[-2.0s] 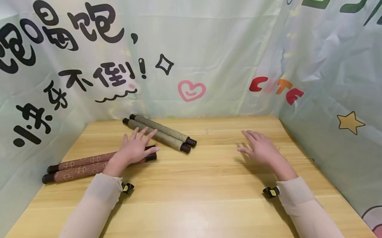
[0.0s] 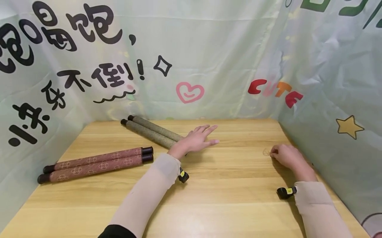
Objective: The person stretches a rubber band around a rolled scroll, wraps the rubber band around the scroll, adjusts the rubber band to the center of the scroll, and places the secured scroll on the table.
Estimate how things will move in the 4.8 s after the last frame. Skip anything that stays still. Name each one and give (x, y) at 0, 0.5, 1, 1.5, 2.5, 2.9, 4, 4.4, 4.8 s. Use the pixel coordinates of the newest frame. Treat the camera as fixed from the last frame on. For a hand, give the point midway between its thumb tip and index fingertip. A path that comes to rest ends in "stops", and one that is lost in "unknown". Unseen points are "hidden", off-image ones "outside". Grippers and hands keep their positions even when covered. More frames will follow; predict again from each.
yellow rubber band: (267, 152) (262, 151) (252, 151) (246, 153) (246, 153) (246, 152) (245, 149) (246, 147) (249, 145)
left hand: (222, 133) (232, 134) (242, 140) (249, 151) (249, 151) (249, 150) (239, 146) (239, 149) (242, 150)
right hand: (276, 156) (270, 150) (259, 150) (254, 151) (251, 150) (251, 148) (259, 152) (260, 141) (263, 138)

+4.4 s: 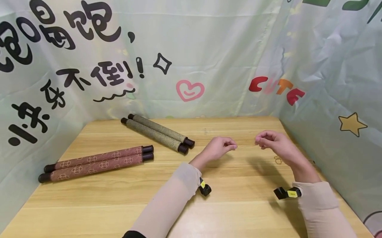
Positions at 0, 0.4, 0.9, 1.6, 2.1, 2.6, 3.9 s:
yellow rubber band: (247, 145) (250, 144) (255, 145) (255, 146) (252, 146) (247, 144) (244, 144)
left hand: (240, 148) (243, 148) (243, 147) (229, 148) (214, 151) (190, 156) (147, 150)
right hand: (261, 140) (264, 136) (260, 136) (257, 138) (256, 137) (252, 137) (248, 137)

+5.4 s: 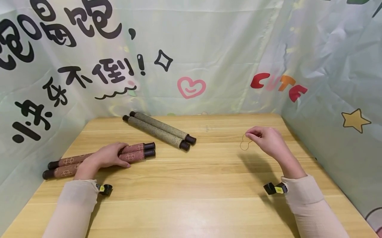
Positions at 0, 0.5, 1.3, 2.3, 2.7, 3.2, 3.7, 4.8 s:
reddish-brown rolled scroll: (100, 160) (105, 159) (121, 160) (142, 149) (148, 149) (152, 152) (156, 149) (164, 151)
yellow rubber band: (245, 142) (246, 142) (243, 140) (234, 138) (230, 138) (226, 138) (221, 142) (213, 152)
left hand: (132, 155) (135, 155) (151, 155) (169, 145) (175, 146) (179, 151) (182, 146) (190, 151)
right hand: (250, 135) (249, 135) (247, 134) (240, 132) (236, 133) (232, 134) (227, 138) (217, 146)

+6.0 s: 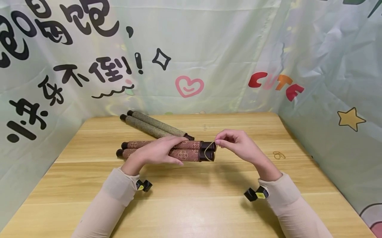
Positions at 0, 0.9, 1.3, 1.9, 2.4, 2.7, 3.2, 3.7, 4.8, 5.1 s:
reddish-brown rolled scroll: (165, 151) (170, 155) (172, 159) (170, 157) (166, 150) (164, 147) (165, 146) (169, 145) (148, 139) (157, 141)
yellow rubber band: (209, 151) (212, 158) (215, 160) (215, 160) (216, 153) (217, 149) (218, 146) (219, 139) (216, 148) (216, 152)
left hand: (189, 152) (192, 157) (195, 163) (198, 162) (195, 154) (195, 149) (195, 144) (194, 143) (177, 132) (184, 139)
right hand: (220, 143) (215, 146) (218, 141) (215, 147) (219, 140) (221, 138) (224, 135) (227, 135) (218, 140) (220, 143)

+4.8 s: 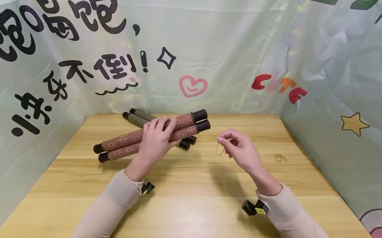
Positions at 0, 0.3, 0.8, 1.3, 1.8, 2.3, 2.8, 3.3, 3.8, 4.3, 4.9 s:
reddish-brown rolled scroll: (152, 137) (160, 139) (172, 148) (180, 158) (169, 147) (166, 142) (169, 143) (170, 143) (174, 145) (170, 143) (168, 143)
yellow rubber band: (220, 148) (220, 152) (217, 147) (219, 162) (217, 153) (219, 146) (221, 141) (221, 139) (221, 136) (215, 131) (211, 131)
left hand: (181, 131) (187, 138) (195, 148) (202, 162) (199, 152) (197, 142) (197, 143) (196, 143) (197, 142) (193, 138) (191, 138)
right hand: (222, 140) (224, 143) (229, 139) (223, 145) (224, 141) (227, 136) (229, 137) (229, 134) (229, 135) (225, 139) (217, 145)

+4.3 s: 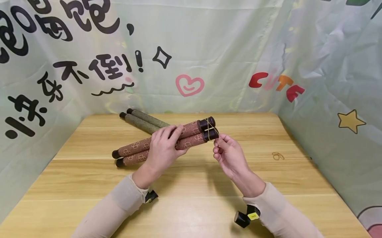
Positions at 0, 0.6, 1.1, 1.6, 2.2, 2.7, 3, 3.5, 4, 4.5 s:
reddish-brown rolled scroll: (165, 143) (164, 143) (162, 145) (163, 148) (165, 154) (165, 153) (164, 149) (158, 151) (157, 149) (163, 157)
yellow rubber band: (211, 130) (206, 131) (205, 127) (208, 131) (208, 136) (202, 137) (199, 131) (200, 136) (202, 140) (208, 146)
left hand: (189, 138) (187, 138) (186, 138) (190, 141) (195, 146) (194, 142) (191, 137) (189, 142) (190, 145) (196, 151)
right hand: (221, 139) (212, 144) (222, 135) (217, 133) (213, 140) (203, 149) (201, 148) (199, 153) (209, 142) (208, 149)

